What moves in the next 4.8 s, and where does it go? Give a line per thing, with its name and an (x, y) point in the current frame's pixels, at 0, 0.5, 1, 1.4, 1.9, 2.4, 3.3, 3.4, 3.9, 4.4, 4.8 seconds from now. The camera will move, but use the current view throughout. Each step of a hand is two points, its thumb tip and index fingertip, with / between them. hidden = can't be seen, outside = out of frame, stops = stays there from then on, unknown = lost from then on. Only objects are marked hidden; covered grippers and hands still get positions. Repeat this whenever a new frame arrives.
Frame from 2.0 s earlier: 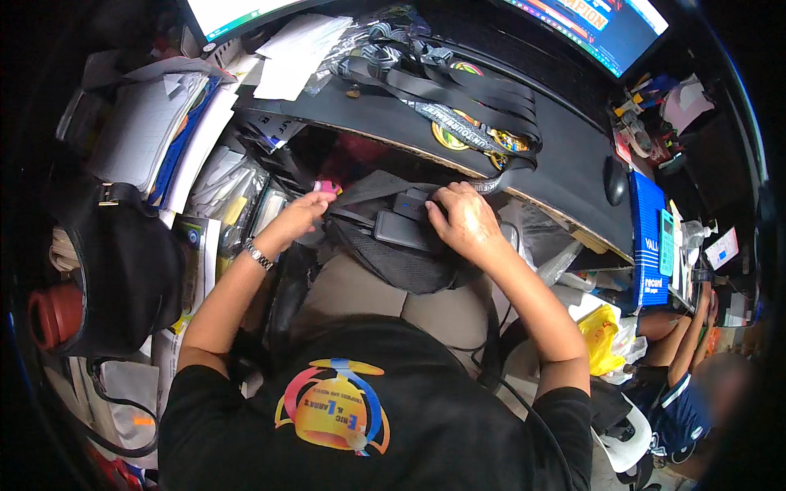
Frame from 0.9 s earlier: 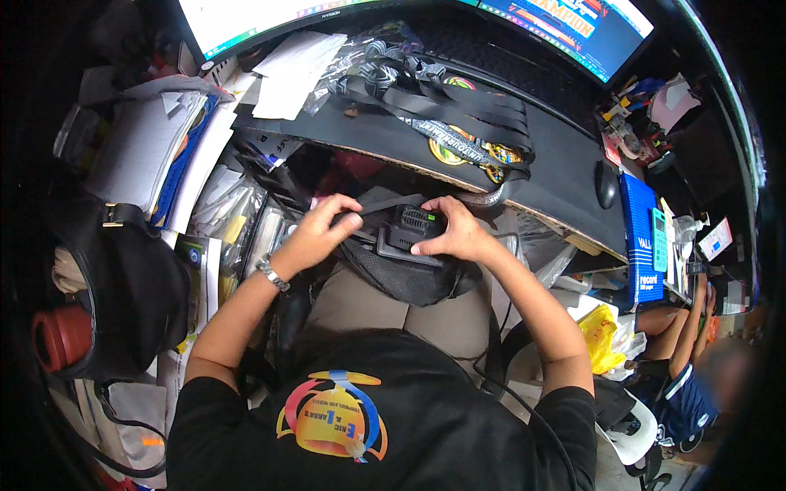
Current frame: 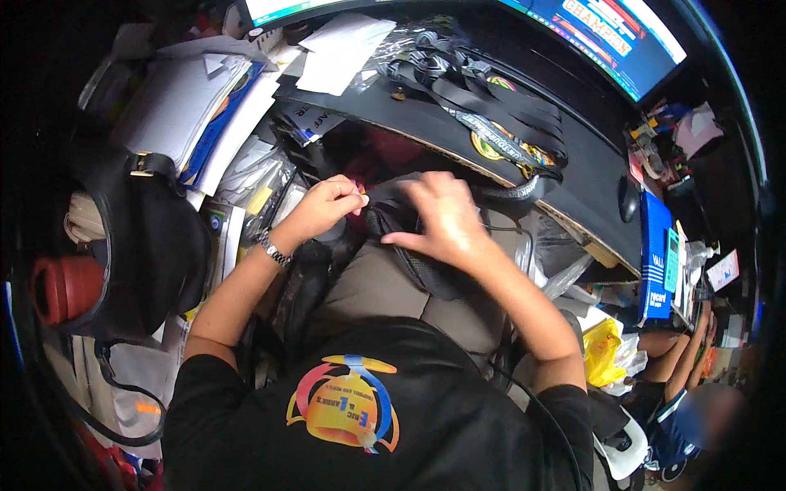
black mesh waist bag: (418, 252) (432, 235) (442, 233) (445, 233) (442, 246) (440, 241) (445, 250) (446, 247) (448, 241) (463, 234) (464, 234)
black electronic device with cable: (445, 225) (476, 225) (476, 225) (468, 224) (461, 223) (467, 223) (478, 242) (485, 241) (481, 236) stops
left hand: (362, 203)/(354, 214) (359, 215)/(364, 196) (364, 216)/(356, 211) (409, 216)/(410, 193) (419, 201)/(424, 189) (434, 185)/(425, 181) (433, 256)/(432, 224) (432, 257)/(431, 224) (425, 249)/(427, 218) (430, 240)/(422, 210) (442, 246)/(452, 213)
right hand: (397, 237)/(411, 188) (365, 217)/(363, 197) (420, 199)/(424, 190) (457, 200)/(463, 198) (447, 210)/(463, 209) (447, 232)/(457, 207) (464, 287)/(470, 278) (467, 278)/(476, 274) (482, 256)/(492, 256) (510, 246)/(518, 250) (506, 265)/(517, 257)

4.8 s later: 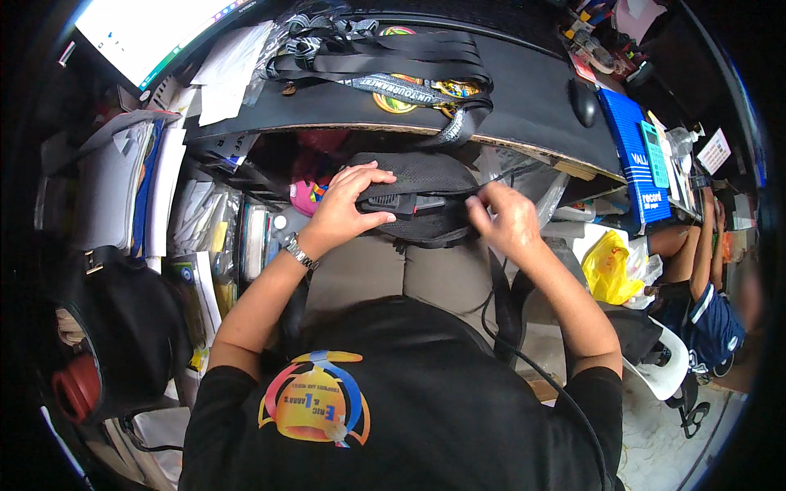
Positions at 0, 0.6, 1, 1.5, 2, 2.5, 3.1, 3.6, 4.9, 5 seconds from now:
black mesh waist bag: (411, 199) (398, 194) (413, 189) (407, 188) (398, 194) (398, 195) (386, 191) (384, 181) stops
left hand: (392, 219)/(389, 182) (386, 228)/(395, 184) (333, 234)/(330, 170) (332, 228)/(326, 219) (334, 227)/(321, 220) (333, 237)/(323, 200) (325, 230)/(331, 215) (317, 215)/(321, 205) (293, 240)/(295, 235) (298, 232)/(297, 218)
right hand: (467, 216)/(478, 203) (436, 184)/(442, 182) (346, 227)/(348, 191) (356, 241)/(355, 243) (487, 222)/(488, 217) (464, 243)/(478, 246) (505, 225)/(503, 217) (513, 229)/(510, 223) (528, 229)/(531, 209) (513, 230)/(516, 213)

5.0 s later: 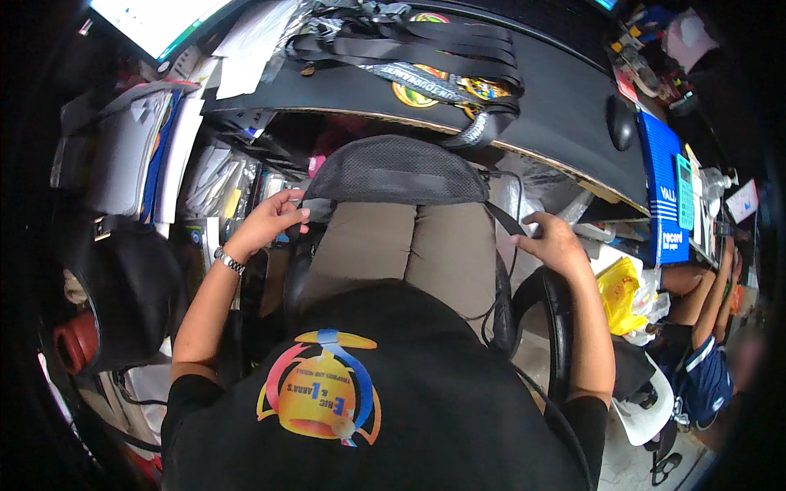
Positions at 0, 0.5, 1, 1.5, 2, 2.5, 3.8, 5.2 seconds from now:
black mesh waist bag: (398, 172) (397, 177) (360, 263) (335, 282) (337, 279) (326, 266) (321, 271) hidden
left hand: (306, 212)/(308, 196) (309, 211)/(294, 209) (266, 337)/(254, 332) (304, 409)/(301, 404) (315, 354)/(311, 349) (314, 301)/(311, 299) (282, 327)/(279, 328) (489, 329)/(484, 317)
right hand: (523, 243)/(531, 224) (498, 221)/(497, 218) (486, 284)/(473, 268) (478, 326)/(473, 317) (503, 338)/(499, 324) (511, 323)/(512, 315) (480, 229)/(483, 226) (495, 253)/(500, 256)

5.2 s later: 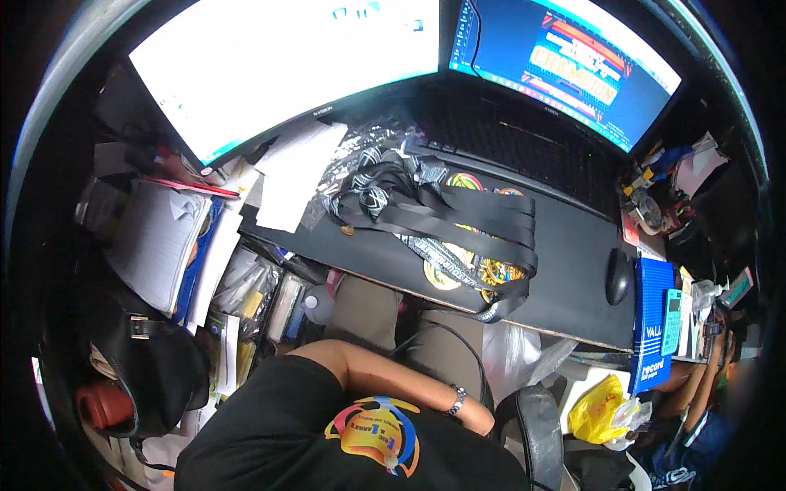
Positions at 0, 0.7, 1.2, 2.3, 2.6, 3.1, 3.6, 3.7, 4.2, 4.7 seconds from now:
left hand: (475, 448)/(472, 436) (471, 459)/(467, 447) (492, 435)/(481, 437) (466, 442)/(474, 441) (459, 445)/(468, 445) (462, 446)/(471, 446) (461, 453)/(475, 445) (459, 453)/(470, 445) (502, 438)/(497, 446) (477, 461)/(481, 452)
right hand: (488, 386)/(492, 390) (483, 412)/(487, 418) (461, 483)/outside (467, 460)/(470, 448) (468, 461)/(472, 455) (469, 464)/(476, 464) (467, 457)/(471, 459) (463, 466)/(464, 469) (544, 448)/(532, 411) (716, 265)/(717, 213)

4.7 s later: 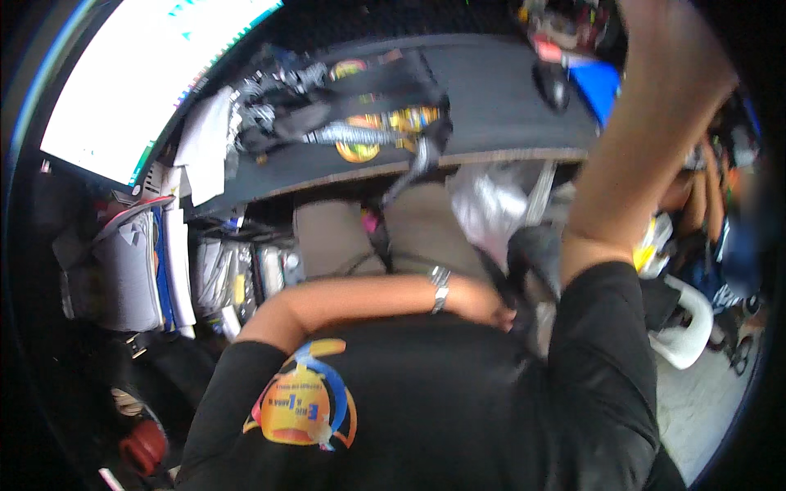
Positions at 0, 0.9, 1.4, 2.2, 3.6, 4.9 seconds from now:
bunch of medals with lanyards: (352, 108) (352, 108) (352, 108) (373, 113) (369, 116) (426, 109)
left hand: (507, 330)/(510, 321) (403, 204)/(411, 196) (302, 151)/(280, 153) (335, 91)/(317, 72) (325, 111)/(312, 87) (427, 108)/(408, 78)
right hand: outside (498, 140)/(498, 121) (472, 151)/(454, 94) (384, 101)/(361, 54) (325, 87)/(314, 58) (438, 96)/(438, 69)

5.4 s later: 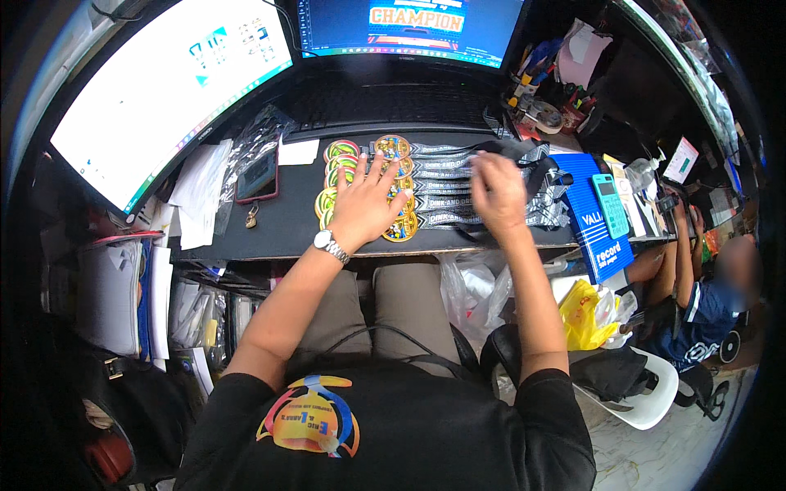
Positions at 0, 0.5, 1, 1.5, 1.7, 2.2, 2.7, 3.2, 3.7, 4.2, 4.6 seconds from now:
left hand: (406, 194)/(394, 160) (459, 237)/(452, 180) (490, 214)/(489, 141) (510, 218)/(523, 151) (505, 172)/(508, 125) (502, 180)/(515, 134) (504, 167)/(509, 128) (511, 166)/(522, 127) (511, 168)/(516, 130) (501, 170)/(506, 134) (506, 164)/(514, 128)
right hand: (473, 174)/(475, 162) (486, 252)/(484, 242) (524, 222)/(524, 203) (527, 212)/(522, 194) (532, 191)/(523, 178) (527, 189)/(546, 160) (519, 182)/(538, 155) (519, 180)/(532, 160) (519, 183)/(532, 160) (528, 180)/(540, 159) (529, 177)/(532, 160)

